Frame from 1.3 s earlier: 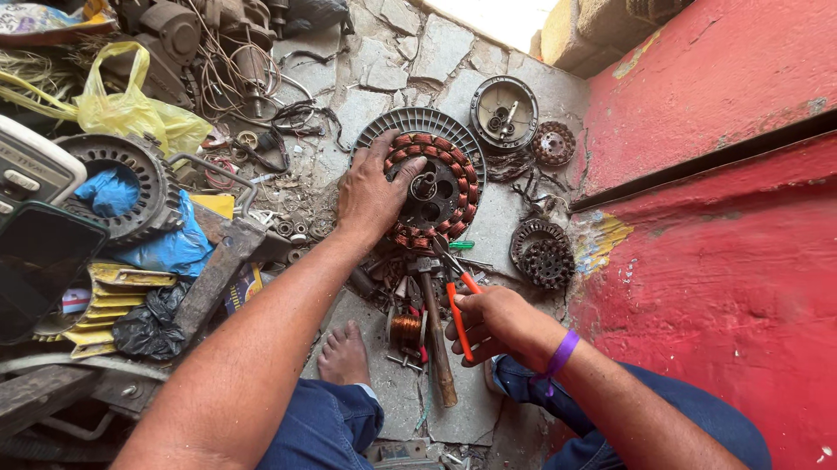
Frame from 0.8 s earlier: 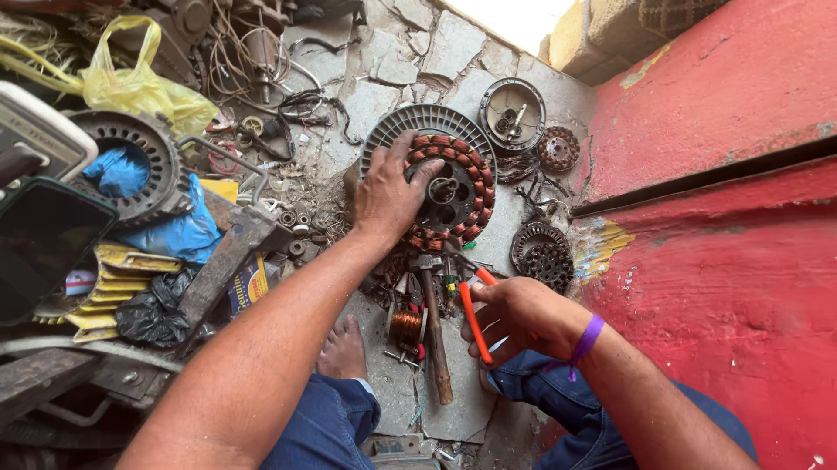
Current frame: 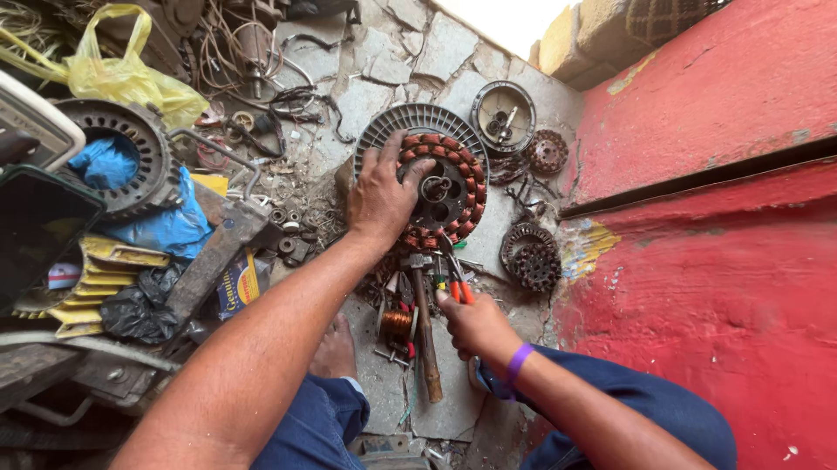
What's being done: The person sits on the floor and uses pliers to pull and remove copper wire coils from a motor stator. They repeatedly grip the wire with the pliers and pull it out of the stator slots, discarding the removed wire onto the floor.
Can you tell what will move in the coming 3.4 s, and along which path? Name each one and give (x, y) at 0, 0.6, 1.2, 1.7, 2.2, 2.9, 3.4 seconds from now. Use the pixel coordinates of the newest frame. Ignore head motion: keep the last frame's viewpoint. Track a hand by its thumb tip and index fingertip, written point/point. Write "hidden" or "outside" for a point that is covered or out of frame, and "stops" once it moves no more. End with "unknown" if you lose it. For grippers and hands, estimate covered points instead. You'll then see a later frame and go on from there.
orange-handled pliers: (458, 281) (463, 283) (467, 287) (471, 278) (459, 284) (470, 287) (475, 282)
right hand: (440, 293)/(456, 316) (467, 301)/(453, 320) (467, 313)/(457, 319) (467, 284)/(462, 310) (443, 295)/(455, 310) (466, 308)/(460, 320) (469, 290)/(462, 309)

